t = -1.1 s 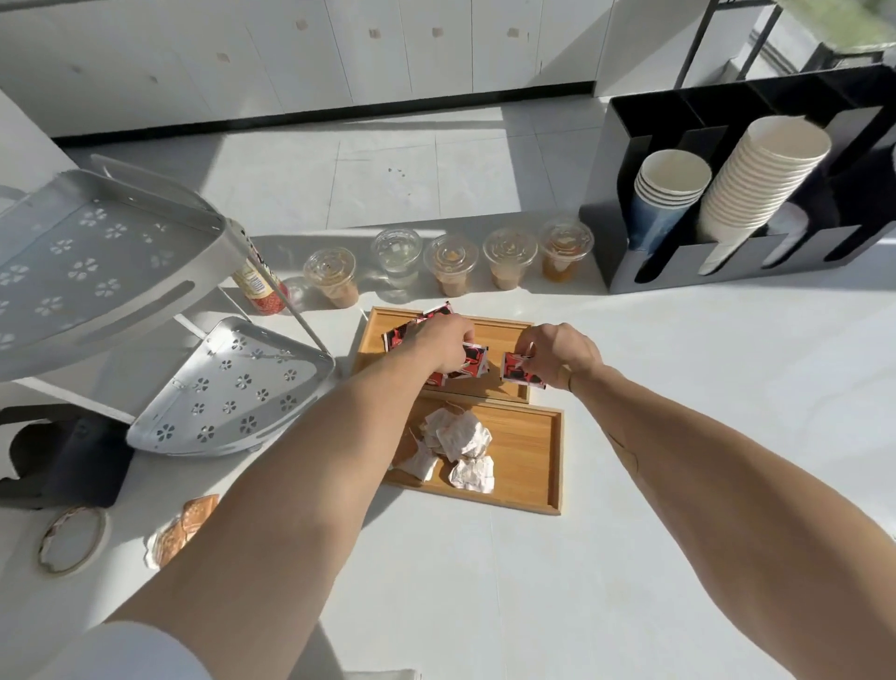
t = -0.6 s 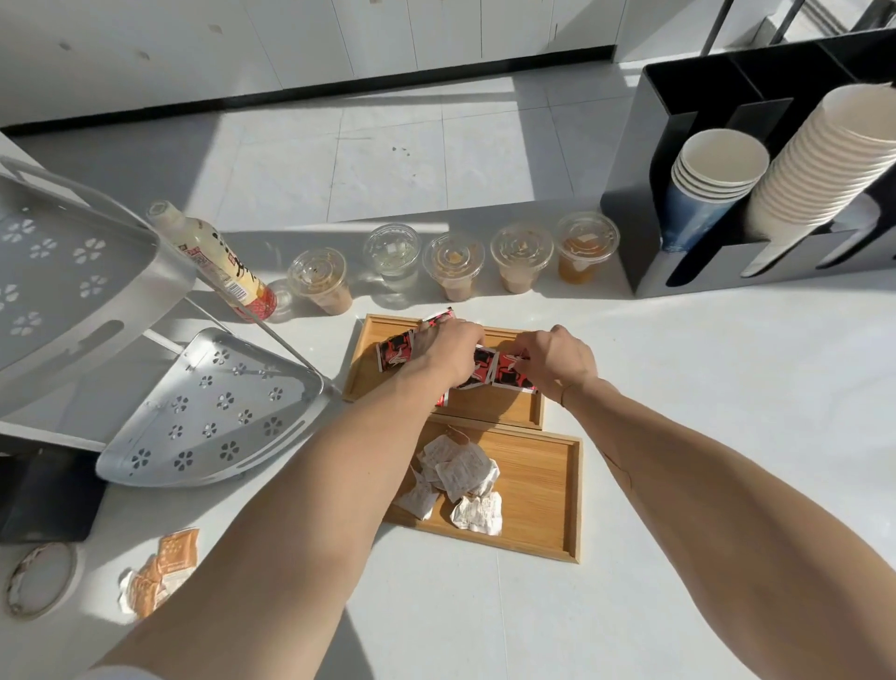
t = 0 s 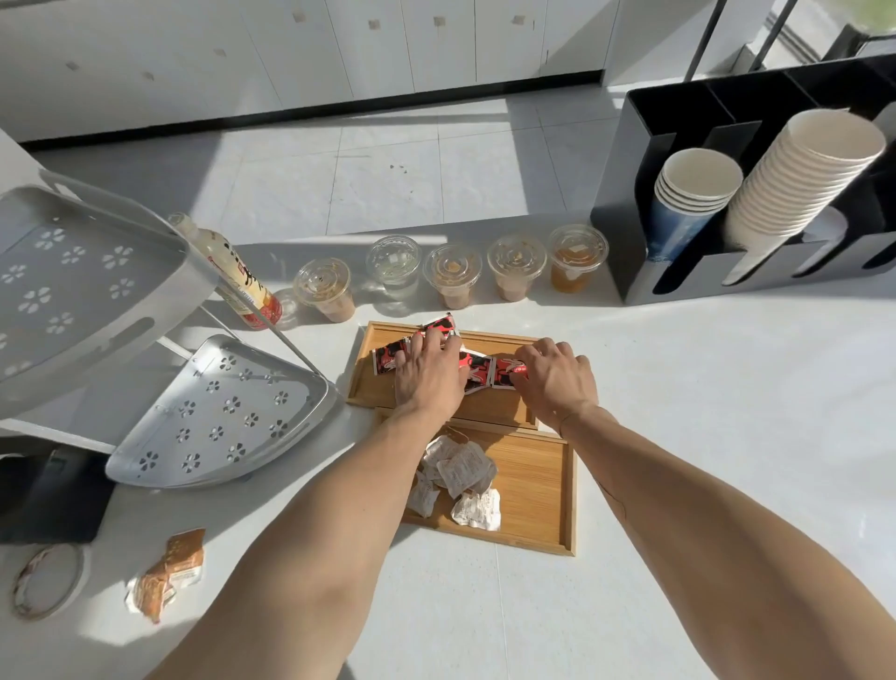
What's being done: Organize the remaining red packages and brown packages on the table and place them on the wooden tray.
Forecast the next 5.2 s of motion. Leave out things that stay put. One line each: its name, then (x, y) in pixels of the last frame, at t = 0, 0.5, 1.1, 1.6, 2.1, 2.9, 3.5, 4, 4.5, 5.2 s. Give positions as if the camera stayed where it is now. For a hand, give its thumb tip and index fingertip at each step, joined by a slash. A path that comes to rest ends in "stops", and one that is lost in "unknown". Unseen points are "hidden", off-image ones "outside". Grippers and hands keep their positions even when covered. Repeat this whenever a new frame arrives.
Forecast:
brown packets: (151, 590) (151, 590) (151, 590) (151, 590) (151, 590) (141, 592) (168, 597) (246, 611) (430, 575) (527, 483)
brown packets: (185, 552) (185, 552) (185, 552) (185, 552) (185, 552) (228, 565) (327, 616) (418, 632) (548, 610) (555, 500)
left hand: (467, 364)/(456, 340) (423, 470)/(412, 440) (263, 589)/(262, 557) (124, 633)/(130, 610) (127, 623)/(139, 561) (112, 623)/(126, 587) (121, 595)/(161, 569) (214, 619)/(224, 610) (427, 599)/(428, 568) (509, 483)/(522, 477)
right hand: (514, 368)/(521, 353) (491, 447)/(505, 436) (382, 549)/(392, 534) (251, 572)/(265, 553) (193, 558)/(181, 518) (226, 560)/(226, 547) (326, 599)/(323, 591) (427, 617)/(422, 607) (561, 612)/(557, 594) (571, 491)/(562, 476)

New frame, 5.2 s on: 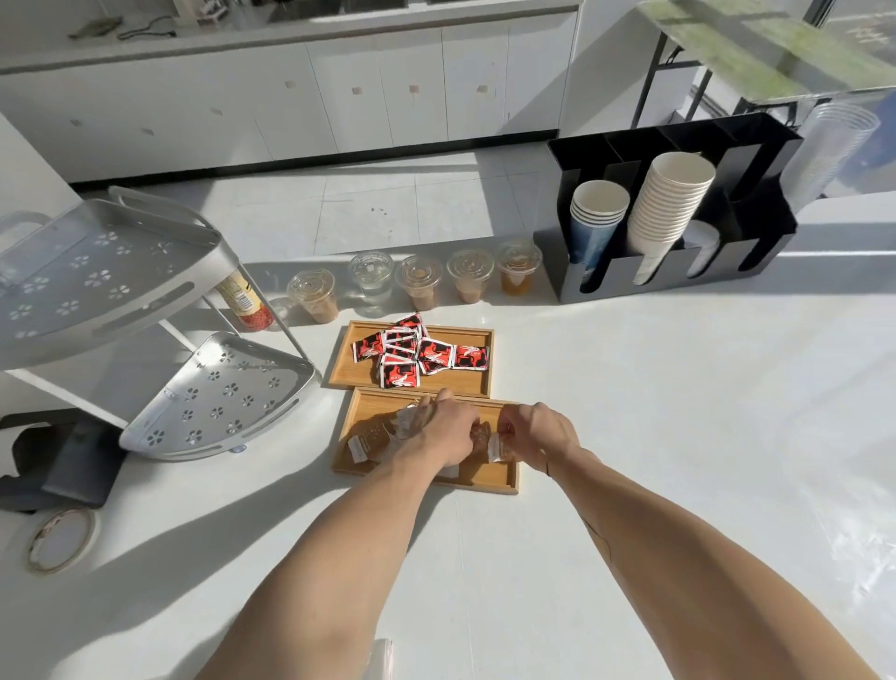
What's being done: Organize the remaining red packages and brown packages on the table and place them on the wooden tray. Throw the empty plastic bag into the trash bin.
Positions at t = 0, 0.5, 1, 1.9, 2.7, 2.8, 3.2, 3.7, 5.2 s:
clear plastic zip bag: (381, 659) (381, 659) (381, 659) (381, 659) (383, 653) (378, 638) (341, 580) (154, 656) outside
left hand: (461, 430)/(472, 428) (449, 417)/(469, 401) (459, 424)/(452, 392) (149, 645)/(161, 596) outside/(106, 667) outside outside outside outside
right hand: (510, 436)/(505, 428) (501, 415)/(493, 408) (490, 425)/(496, 408) (281, 604)/(293, 562) (291, 661)/(294, 633) (295, 648)/(298, 639) (254, 602)/(257, 591) outside outside

